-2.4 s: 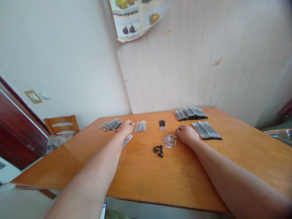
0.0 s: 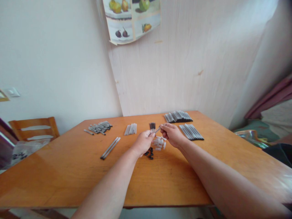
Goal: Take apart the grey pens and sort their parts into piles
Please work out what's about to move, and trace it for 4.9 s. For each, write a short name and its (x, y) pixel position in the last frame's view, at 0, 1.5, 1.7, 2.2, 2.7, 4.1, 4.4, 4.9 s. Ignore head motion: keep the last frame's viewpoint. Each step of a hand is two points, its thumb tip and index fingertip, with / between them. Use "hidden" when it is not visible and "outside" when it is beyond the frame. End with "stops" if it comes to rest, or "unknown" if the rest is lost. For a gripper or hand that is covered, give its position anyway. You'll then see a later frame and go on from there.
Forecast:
grey pen with translucent barrel: (155, 132) (141, 134) (141, 133) (142, 131) stops
clear pen cap: (161, 128) (166, 139) (166, 140) hidden hidden hidden hidden hidden
black pen tip: hidden (141, 144) (143, 143) (147, 141) (151, 138) stops
left hand: (155, 134)/(156, 138) (142, 133)/(144, 131) (142, 133)/(143, 131) (143, 131)/(143, 130) (145, 130)/(145, 129) stops
right hand: (160, 125)/(163, 129) (166, 140)/(167, 140) (167, 139)/(167, 140) (161, 137)/(161, 139) (152, 139)/(153, 144) (151, 138)/(154, 140) stops

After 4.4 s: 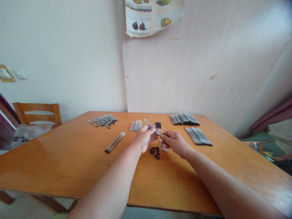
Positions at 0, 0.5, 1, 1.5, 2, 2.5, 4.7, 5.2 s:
grey pen with translucent barrel: (152, 127) (150, 128) (150, 128) (150, 128) (150, 129) (149, 129) hidden (131, 124)
right hand: (161, 136)/(162, 140) (160, 138)/(162, 140) (161, 135)/(162, 140) (160, 137)/(162, 139) (160, 137)/(162, 139) (161, 138)/(162, 139) (167, 128)/(168, 131) (163, 128)/(165, 129)

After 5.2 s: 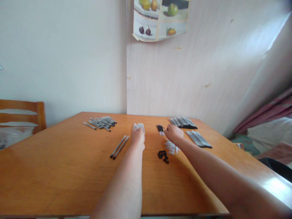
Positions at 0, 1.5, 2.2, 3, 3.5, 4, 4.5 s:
grey pen with translucent barrel: (136, 127) (145, 127) stops
left hand: (143, 130)/(144, 131) (141, 127)/(141, 127) (129, 126)/(129, 126) (130, 125)/(130, 127) (133, 124)/(133, 125) (139, 125)/(136, 123) (131, 127)/(130, 125)
right hand: (167, 131)/(168, 132) (149, 133)/(152, 138) (148, 133)/(151, 135) (150, 132)/(150, 135) (169, 129)/(168, 132) (177, 133)/(177, 135) (180, 131)/(180, 133)

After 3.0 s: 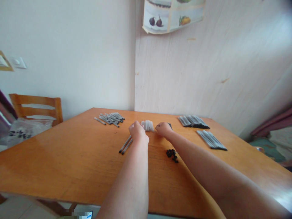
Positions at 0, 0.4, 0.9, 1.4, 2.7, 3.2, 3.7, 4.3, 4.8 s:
grey pen with translucent barrel: (127, 147) (127, 147) (127, 147) hidden (163, 132) (183, 132) (184, 132) (167, 130) (163, 130)
clear pen cap: hidden hidden hidden hidden (168, 126) (185, 128) (187, 128) (188, 135) (184, 139)
black pen tip: (123, 153) (123, 153) (123, 153) hidden hidden hidden hidden hidden (162, 142)
left hand: (138, 122)/(138, 123) (141, 121)/(141, 121) (147, 122)/(144, 120) (139, 124)/(139, 122) (158, 135)/(157, 136) (178, 136)/(177, 137) (180, 135)/(180, 138) (166, 131)/(167, 132) (163, 132)/(164, 131)
right hand: (158, 129)/(158, 132) (178, 128)/(177, 130) (187, 132)/(187, 134) (191, 130)/(190, 133) (185, 128)/(183, 135) (190, 124)/(185, 132) (189, 125)/(186, 131) (189, 134)/(189, 137) (184, 142)/(185, 145)

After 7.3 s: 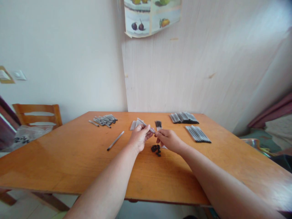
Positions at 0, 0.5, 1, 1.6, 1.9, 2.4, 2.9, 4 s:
grey pen with translucent barrel: (147, 126) (147, 127) (146, 127) (147, 128) (146, 129) (143, 129) (143, 129) (132, 123)
black pen tip: (156, 133) (156, 134) (156, 135) (157, 134) (156, 136) (157, 144) hidden hidden
black ink refill: hidden hidden hidden hidden hidden hidden (154, 135) (163, 125)
left hand: (150, 126)/(148, 128) (151, 126)/(148, 128) (151, 126)/(148, 130) (153, 128)/(151, 130) (153, 127)/(150, 132) (148, 126)/(147, 130) (149, 126)/(148, 130) (138, 128)/(136, 129)
right hand: (156, 134)/(157, 140) (155, 137)/(158, 137) (156, 138)/(158, 138) (158, 137)/(159, 137) (158, 138)/(158, 138) (159, 145)/(158, 145) (156, 137)/(158, 139) (169, 129)/(170, 133)

